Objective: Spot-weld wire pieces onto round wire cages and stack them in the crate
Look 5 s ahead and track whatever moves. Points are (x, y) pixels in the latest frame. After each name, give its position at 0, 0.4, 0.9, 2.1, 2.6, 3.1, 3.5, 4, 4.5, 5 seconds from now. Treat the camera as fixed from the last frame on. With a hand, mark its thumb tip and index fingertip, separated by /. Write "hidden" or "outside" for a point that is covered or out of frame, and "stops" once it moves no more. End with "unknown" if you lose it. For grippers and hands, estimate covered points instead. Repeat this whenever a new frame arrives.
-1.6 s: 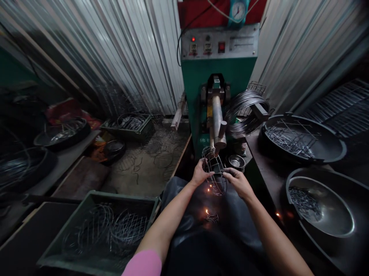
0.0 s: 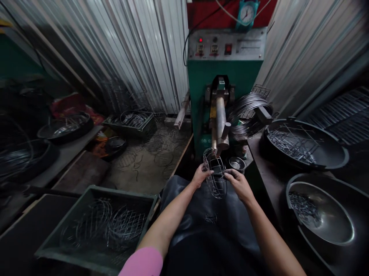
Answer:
left hand: (213, 170)/(208, 164) (212, 166)/(209, 164) (212, 164)/(210, 166) (211, 168)/(210, 170) (209, 163)/(211, 166) unknown
right hand: (225, 173)/(223, 173) (221, 163)/(220, 164) (222, 167)/(222, 171) (226, 177)/(224, 176) (222, 166)/(221, 166) (223, 167)/(222, 166) (225, 182)/(224, 183) (223, 167)/(222, 169) (223, 166)/(222, 166) (224, 175)/(223, 177)

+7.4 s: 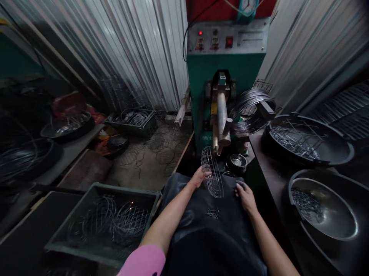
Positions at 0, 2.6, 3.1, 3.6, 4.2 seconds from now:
round wire rack with legs: (130, 221) (130, 221) (129, 218) (137, 181) (224, 204)
left hand: (211, 173)/(209, 166) (110, 240)/(108, 248) (121, 224)/(115, 229) (92, 218)/(86, 218) (198, 176)/(204, 171)

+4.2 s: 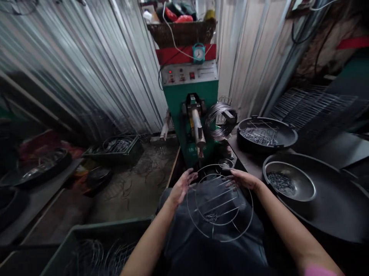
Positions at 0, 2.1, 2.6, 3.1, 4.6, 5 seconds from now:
thin wire ring: hidden hidden hidden (223, 124) (238, 162) (244, 164)
left hand: (187, 174)/(192, 171) (203, 195)/(201, 187) unknown

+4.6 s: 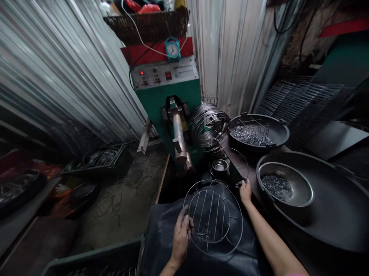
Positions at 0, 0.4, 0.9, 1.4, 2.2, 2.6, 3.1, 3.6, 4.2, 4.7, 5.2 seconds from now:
round wire rack with legs: (213, 217) (212, 219) (211, 220) (212, 214) (220, 188) (220, 176) (218, 181) (216, 209) (204, 211) (200, 197) (202, 214)
thin wire ring: (229, 166) (236, 169) (241, 173) (248, 172) (266, 184) (269, 184) (275, 195) (230, 221) (209, 207) (205, 194) (205, 220)
thin wire ring: hidden hidden (221, 141) (218, 141) (226, 144) (227, 142) hidden hidden (208, 126) (204, 122) hidden
left hand: (187, 216)/(186, 206) (186, 218)/(186, 208) (187, 219)/(185, 207) (190, 205)/(190, 198) (219, 164)/(213, 163) (217, 158)/(215, 153) (205, 161)/(199, 160) (188, 192)/(193, 189) (185, 202)/(189, 191) (183, 200)/(184, 191) (180, 203)/(182, 197)
right hand: (241, 180)/(241, 177) (249, 184)/(248, 179) (258, 189)/(256, 182) (274, 184)/(273, 174) (300, 182)/(294, 171) (305, 183)/(297, 170) (315, 190)/(310, 180) (241, 184)/(235, 179) (216, 120)/(215, 111) (207, 109)/(207, 111) (228, 194)/(227, 191)

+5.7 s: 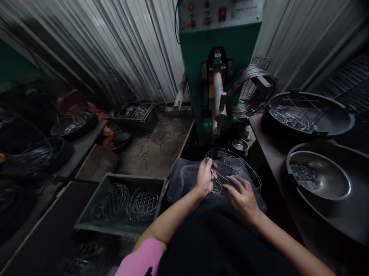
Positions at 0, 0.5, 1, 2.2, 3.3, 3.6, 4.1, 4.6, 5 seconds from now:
round wire rack with legs: (228, 173) (231, 176) (229, 173) (234, 171) (219, 153) (220, 146) (220, 142) stops
thin wire ring: (235, 172) (236, 170) (233, 171) (237, 165) (219, 148) (220, 141) (221, 138) stops
left hand: (211, 156)/(211, 161) (219, 166)/(216, 160) (206, 158)/(213, 160) (228, 184)/(229, 161) (211, 158)/(211, 149) (211, 150)/(211, 143) (211, 146)/(212, 139) stops
right hand: (229, 188)/(223, 186) (260, 164)/(255, 158) (235, 188)/(229, 187) (251, 168)/(253, 171) (227, 150)/(229, 153) (228, 144)/(229, 146) (229, 140)/(230, 143) stops

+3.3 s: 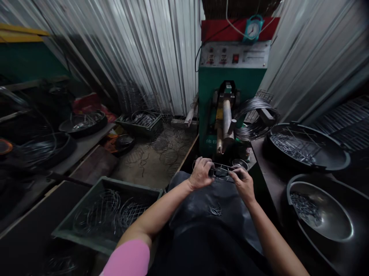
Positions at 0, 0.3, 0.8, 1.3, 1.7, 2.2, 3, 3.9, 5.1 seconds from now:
round wire rack with legs: (222, 173) (223, 166) (223, 163) (223, 161) (223, 161) stops
thin wire ring: (223, 169) (223, 161) (225, 158) (224, 157) (224, 157) (224, 157) stops
left hand: (213, 177)/(215, 169) (214, 169)/(215, 162) (214, 165)/(216, 158) (214, 163)/(215, 157) (214, 162)/(214, 157) (215, 162)/(215, 156) (214, 162)/(215, 156) (214, 162)/(214, 156) (216, 163)/(212, 157)
right hand: (230, 172)/(231, 175) (231, 165)/(232, 168) (232, 162)/(232, 165) (231, 161)/(231, 164) (230, 159)/(232, 162) (231, 159)/(232, 162) (231, 159)/(232, 163) (233, 161)/(233, 165) (237, 164)/(236, 165)

